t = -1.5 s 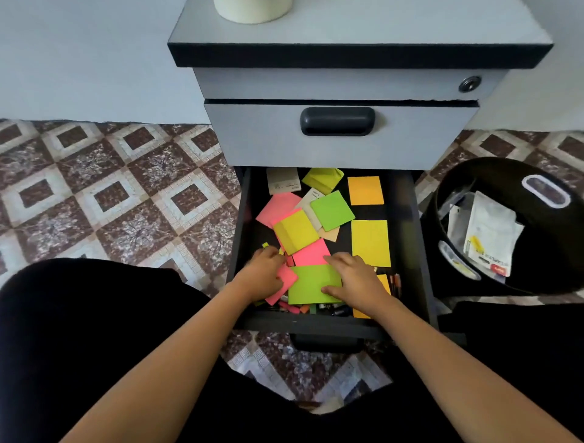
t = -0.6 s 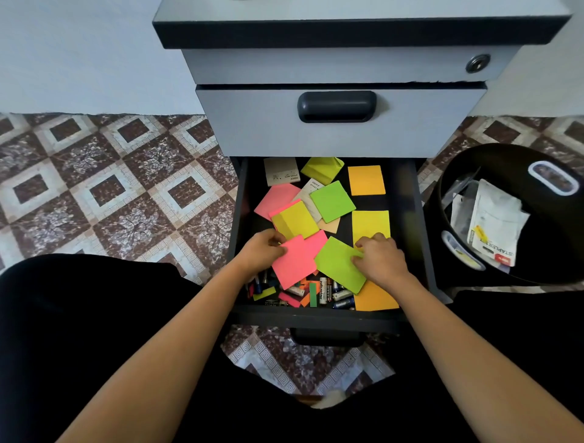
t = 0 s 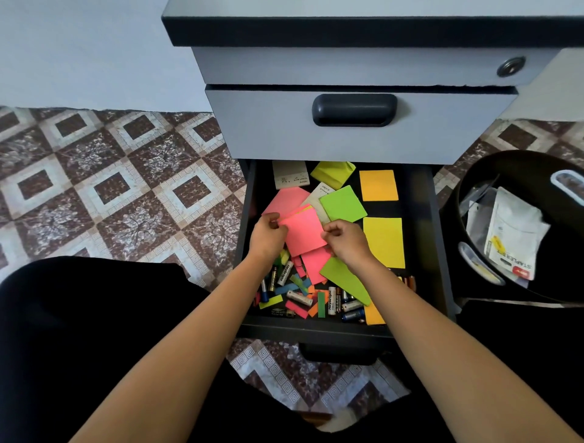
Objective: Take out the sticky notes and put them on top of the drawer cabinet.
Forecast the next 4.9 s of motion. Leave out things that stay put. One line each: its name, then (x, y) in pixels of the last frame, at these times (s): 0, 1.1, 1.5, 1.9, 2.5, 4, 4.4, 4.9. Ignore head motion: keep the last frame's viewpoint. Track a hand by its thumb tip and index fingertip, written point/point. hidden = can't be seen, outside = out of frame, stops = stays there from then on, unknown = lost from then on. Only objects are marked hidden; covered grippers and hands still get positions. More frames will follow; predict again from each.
bright pink square sticky note pad: (303, 232) (321, 208) (341, 204) (338, 204) (342, 249) (326, 243) (330, 246) (347, 216)
yellow and pink sticky note pad: hidden (329, 230) (348, 225) (346, 226) (346, 273) (327, 229) (331, 233) hidden
small green sticky note pad: (343, 206) (343, 206) hidden hidden hidden (329, 227) (333, 230) (365, 183)
pink square sticky note pad: (317, 264) (317, 264) (317, 264) (317, 264) (320, 264) (328, 226) (333, 228) hidden
left hand: (282, 225)/(284, 217) (301, 212)/(303, 210) (324, 206)/(327, 204) (314, 209)/(320, 208) (312, 266)/(308, 249) (307, 240)/(304, 221) (311, 243)/(313, 232) (325, 213)/(329, 191)
right hand: (322, 233)/(321, 231) (331, 201)/(331, 198) (349, 196)/(355, 195) (346, 196)/(348, 193) (351, 246)/(351, 239) (339, 242)/(344, 223) (342, 244)/(346, 234) (365, 216)/(374, 188)

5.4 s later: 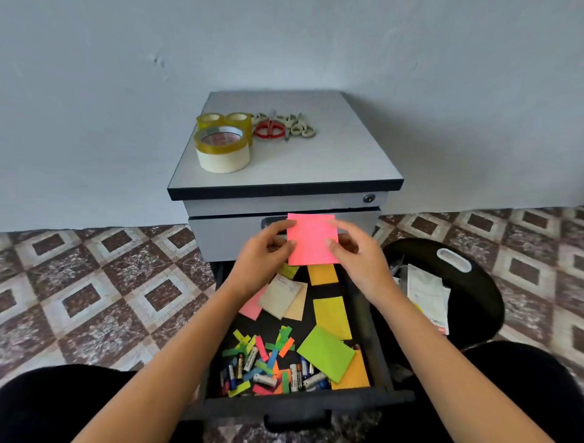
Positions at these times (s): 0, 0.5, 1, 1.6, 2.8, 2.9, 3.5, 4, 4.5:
bright pink square sticky note pad: (312, 239) (340, 150) (353, 141) (353, 137) (350, 132) (352, 132) (349, 132) (349, 132) hidden
small green sticky note pad: (319, 227) (340, 170) (353, 157) (352, 152) (351, 146) stops
left hand: (293, 239)/(297, 221) (323, 146)/(327, 135) (336, 136)/(337, 128) (344, 144)/(337, 141) (342, 147)/(335, 130) (341, 146)/(334, 124) (308, 189)/(309, 172) (259, 292)/(261, 280) (256, 299)/(254, 286)
right hand: (327, 239)/(325, 220) (351, 146)/(350, 134) (359, 138)/(360, 129) (360, 149)/(365, 132) (359, 150)/(364, 132) (359, 149)/(365, 130) (337, 188)/(336, 168) (288, 289)/(287, 271) (282, 302)/(285, 290)

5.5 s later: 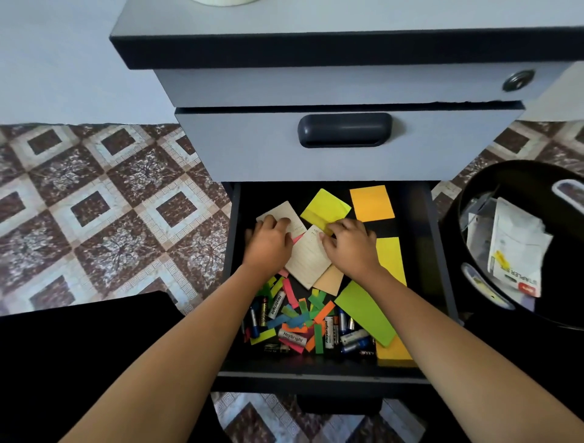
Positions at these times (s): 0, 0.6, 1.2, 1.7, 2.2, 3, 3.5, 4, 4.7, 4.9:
small off-white note pad: (283, 219) (288, 224) (300, 234) (292, 240) (291, 241) hidden hidden hidden hidden hidden
small yellow sticky note pad: (326, 209) (324, 210) (334, 223) (314, 250) (314, 249) (291, 244) hidden hidden hidden hidden
orange square sticky note pad: (371, 203) (371, 203) (371, 203) (371, 203) (366, 209) (313, 253) (312, 249) (340, 238) (487, 98) outside
left hand: (286, 233)/(285, 217) (286, 223)/(272, 203) (284, 229)/(286, 221) (302, 243)/(293, 234) (302, 244)/(295, 233) (295, 249)/(298, 240) (295, 249)/(297, 235) (321, 237)/(321, 214) (451, 97)/(457, 56) outside
right hand: (324, 231)/(328, 223) (331, 216)/(345, 197) (344, 226)/(348, 221) (358, 224)/(363, 217) (357, 221)/(387, 198) (326, 245)/(332, 246) (324, 248)/(327, 244) (352, 240)/(355, 216) (512, 102)/(521, 52) outside

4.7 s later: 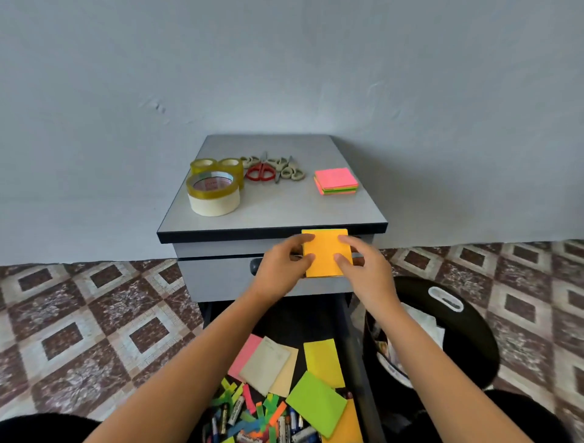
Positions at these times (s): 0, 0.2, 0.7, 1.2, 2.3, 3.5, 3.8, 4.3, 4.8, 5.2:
large green sticky note pad: (317, 403) (317, 403) (317, 403) (317, 403) (317, 403) (317, 403) (308, 397) (319, 387) (326, 355) (324, 350)
orange square sticky note pad: (327, 252) (334, 217) (337, 173) (338, 173) (338, 170) (335, 176) hidden hidden hidden hidden
lined off-white note pad: (265, 365) (265, 365) (265, 365) (265, 365) (265, 365) (265, 365) (269, 361) (274, 365) (288, 370) (287, 368)
peach sticky note pad: (286, 373) (286, 373) (286, 373) (286, 373) (286, 373) (286, 373) (286, 373) (286, 373) (272, 346) (272, 346)
left hand: (311, 253)/(313, 236) (319, 216)/(320, 199) (324, 173)/(324, 163) (328, 170)/(325, 162) (327, 181)/(318, 164) (262, 371)/(263, 356) (261, 372)/(255, 353) (269, 368)/(251, 349) (280, 363)/(264, 354) (278, 359)/(266, 340)
right hand: (337, 253)/(337, 234) (343, 217)/(343, 199) (346, 170)/(347, 160) (345, 169)/(346, 165) (346, 184)/(354, 167) (297, 378)/(300, 355) (305, 412)/(319, 369) (323, 372)/(327, 365) (336, 343)/(337, 340) (335, 341)/(335, 338)

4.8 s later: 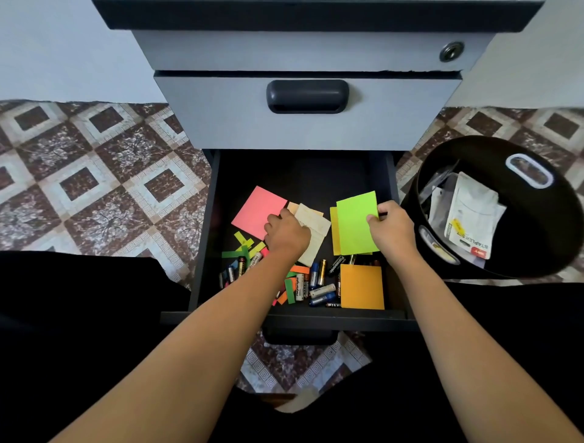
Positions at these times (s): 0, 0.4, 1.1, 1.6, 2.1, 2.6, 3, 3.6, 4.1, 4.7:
large green sticky note pad: (358, 224) (356, 218) (340, 224) (334, 221) (341, 205) (301, 221) (300, 224) (299, 223) (286, 225) (283, 205)
lined off-white note pad: (310, 234) (309, 232) (270, 211) (274, 211) (285, 214) hidden hidden hidden hidden hidden
peach sticky note pad: (293, 208) (293, 208) (255, 188) (259, 191) (266, 197) hidden hidden hidden hidden hidden
large light pink sticky note pad: (258, 212) (258, 212) (256, 235) (261, 237) (281, 240) (277, 245) (278, 245) (278, 245) (278, 245) (286, 243)
large yellow sticky note pad: (336, 232) (336, 232) (343, 252) (338, 250) (335, 231) (301, 247) (303, 250) (303, 250) (302, 251) (307, 242)
orange square sticky note pad: (362, 287) (362, 287) (362, 287) (362, 287) (362, 287) (362, 287) (362, 287) (364, 288) (310, 221) (299, 220)
left hand: (301, 226)/(284, 215) (299, 222)/(287, 201) (257, 200)/(250, 191) (261, 200)/(252, 190) (271, 205)/(267, 195) (284, 208)/(283, 208) (287, 220)/(278, 209) (287, 222)/(276, 212) (277, 205)/(278, 213) (285, 223)/(285, 217)
right hand: (373, 212)/(373, 209) (372, 209)/(372, 206) (356, 215)/(361, 211) (348, 211)/(352, 208) (355, 196)/(358, 186) (314, 211)/(315, 205) (325, 243)/(323, 235) (350, 275)/(347, 266) (326, 213)/(327, 205) (333, 209)/(335, 210)

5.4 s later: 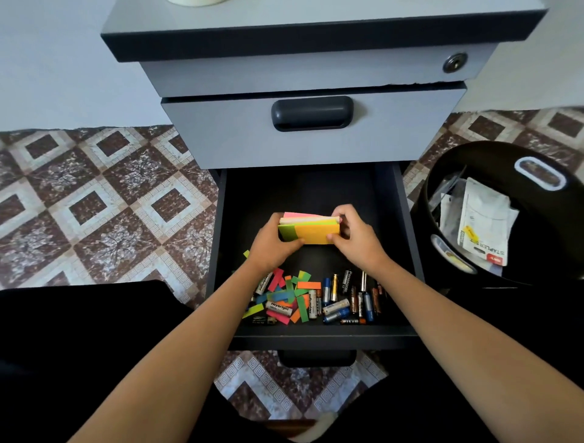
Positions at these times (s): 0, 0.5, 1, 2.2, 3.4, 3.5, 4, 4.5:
large green sticky note pad: (290, 232) (291, 239) (288, 233) (329, 121) outside outside outside outside
lined off-white note pad: (308, 220) (308, 225) (305, 217) hidden hidden hidden outside outside
orange square sticky note pad: (318, 234) (319, 239) (318, 234) (463, 84) outside outside outside outside
left hand: (304, 239)/(290, 216) (300, 242)/(285, 224) (298, 239)/(279, 211) (355, 121)/(352, 79) outside outside outside outside
right hand: (328, 237)/(331, 218) (326, 246)/(324, 208) (323, 240)/(326, 201) (410, 115)/(414, 70) outside outside outside outside

